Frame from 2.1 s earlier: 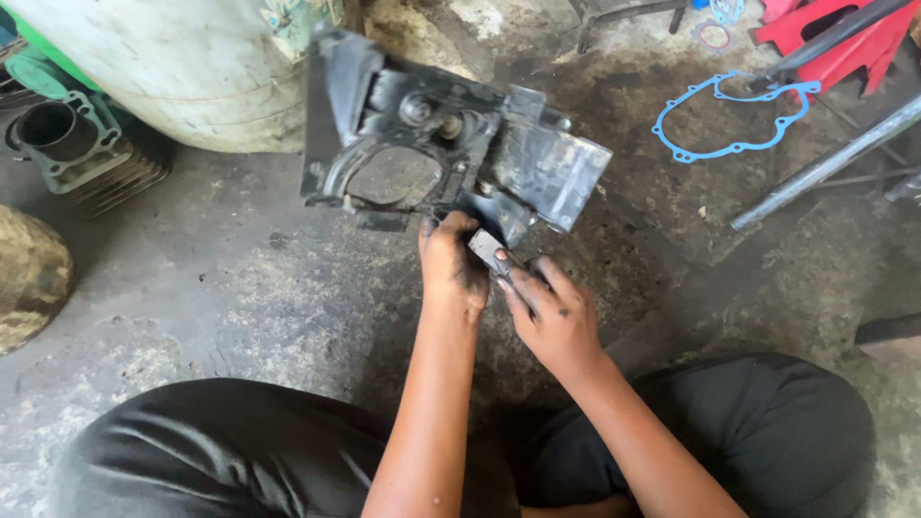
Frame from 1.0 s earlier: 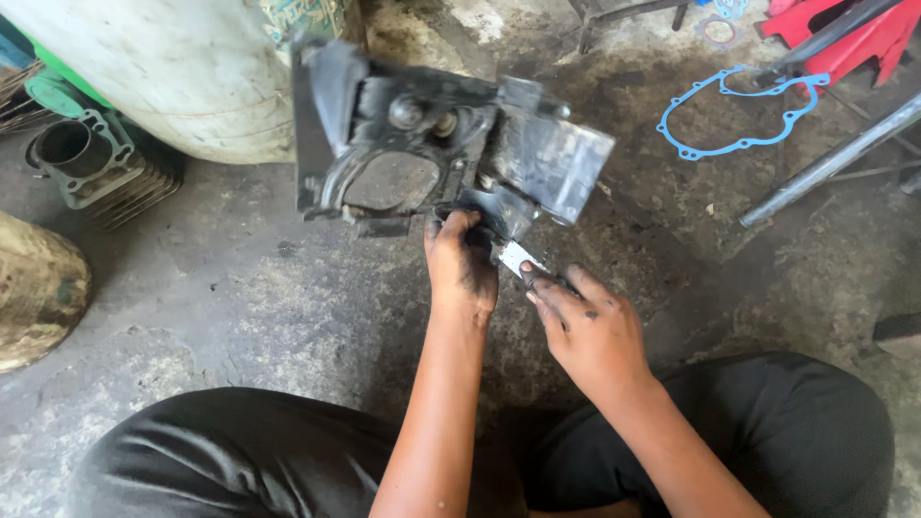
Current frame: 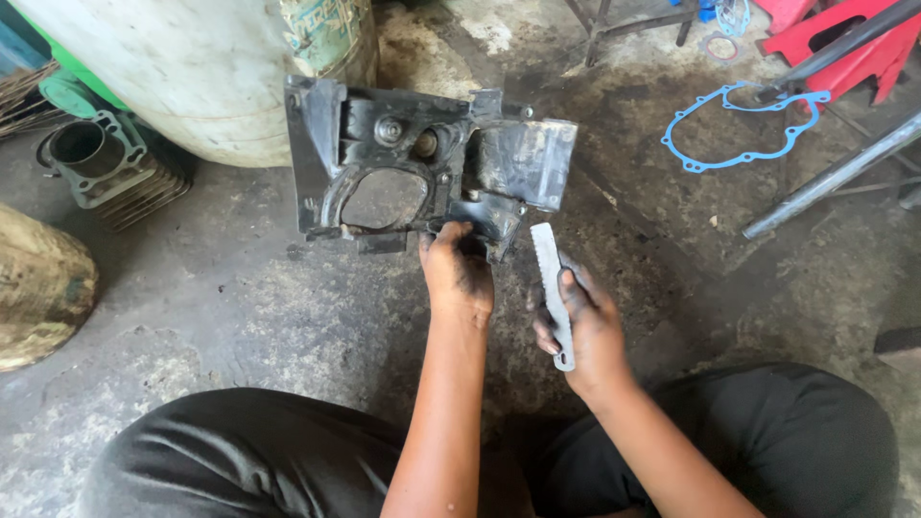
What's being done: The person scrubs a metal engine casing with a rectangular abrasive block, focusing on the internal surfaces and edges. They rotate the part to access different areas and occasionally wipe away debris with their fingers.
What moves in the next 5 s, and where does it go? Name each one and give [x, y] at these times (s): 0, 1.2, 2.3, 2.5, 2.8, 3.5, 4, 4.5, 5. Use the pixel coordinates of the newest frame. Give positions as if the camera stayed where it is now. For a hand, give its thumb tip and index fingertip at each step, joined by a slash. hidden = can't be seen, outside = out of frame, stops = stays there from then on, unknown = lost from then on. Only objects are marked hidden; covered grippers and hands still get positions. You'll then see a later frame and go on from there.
black engine casing: [432, 163] [456, 159] [488, 168] [463, 171] [455, 185] [442, 173] [480, 170] [433, 182] [447, 168]
flat gray serrated scraper blade: [554, 295] [552, 291] [535, 300] [526, 293] [526, 294] [519, 288] [546, 284] [532, 278] [598, 266]
left hand: [465, 227]/[444, 213] [468, 228]/[450, 217] [479, 233]/[472, 224] [473, 235]/[457, 221] [473, 237]/[458, 227] [456, 240]/[436, 235] [466, 243]/[452, 224] [453, 239]/[434, 239] [450, 236]/[439, 236]
right hand: [567, 279]/[548, 274] [538, 301]/[530, 295] [528, 308]/[538, 291] [527, 309]/[534, 295] [524, 315]/[525, 300] [517, 300]/[528, 279] [526, 288]/[546, 270] [529, 289]/[539, 277] [575, 263]/[576, 242]

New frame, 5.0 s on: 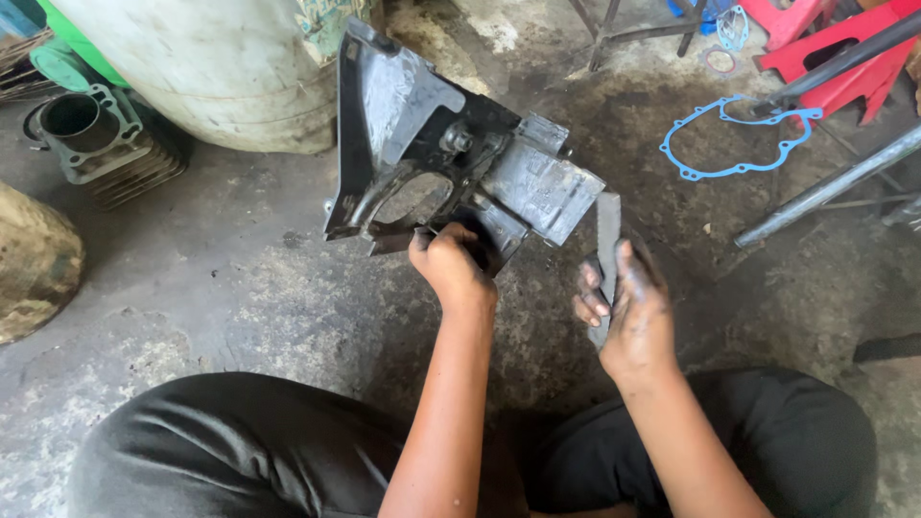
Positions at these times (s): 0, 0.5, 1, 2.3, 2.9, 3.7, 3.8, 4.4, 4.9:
black engine casing: [460, 163] [469, 164] [483, 164] [443, 162] [506, 161] [522, 166] [506, 163] [464, 165] [498, 168]
flat gray serrated scraper blade: [606, 266] [555, 282] [565, 273] [543, 284] [550, 306] [574, 266] [572, 264] [551, 321] [548, 326]
left hand: [460, 230]/[449, 229] [466, 230]/[456, 228] [484, 229]/[475, 221] [464, 232]/[450, 225] [490, 231]/[475, 209] [511, 238]/[499, 223] [500, 239]/[481, 225] [466, 238]/[457, 230] [485, 237]/[475, 227]
right hand: [584, 262]/[585, 242] [533, 281]/[556, 265] [552, 275]/[569, 264] [531, 288]/[544, 271] [554, 292]/[545, 286] [559, 264]/[576, 249] [560, 273]/[572, 269] [537, 286]/[542, 304] [535, 306]/[534, 321]

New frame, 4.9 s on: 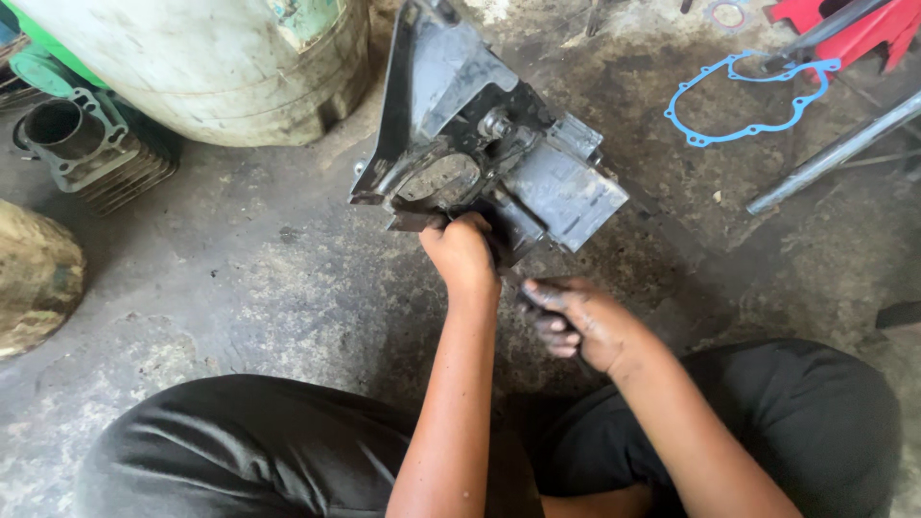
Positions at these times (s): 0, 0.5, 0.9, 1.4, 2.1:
black engine casing: [486, 147] [496, 150] [487, 150] [500, 154] [460, 153]
flat gray serrated scraper blade: [547, 309] [558, 311] [547, 297] [551, 316] [552, 288]
right hand: [532, 289]/[533, 304] [531, 280]/[543, 299] [534, 270]/[538, 295] [530, 281]/[537, 308] [543, 272]/[547, 286]

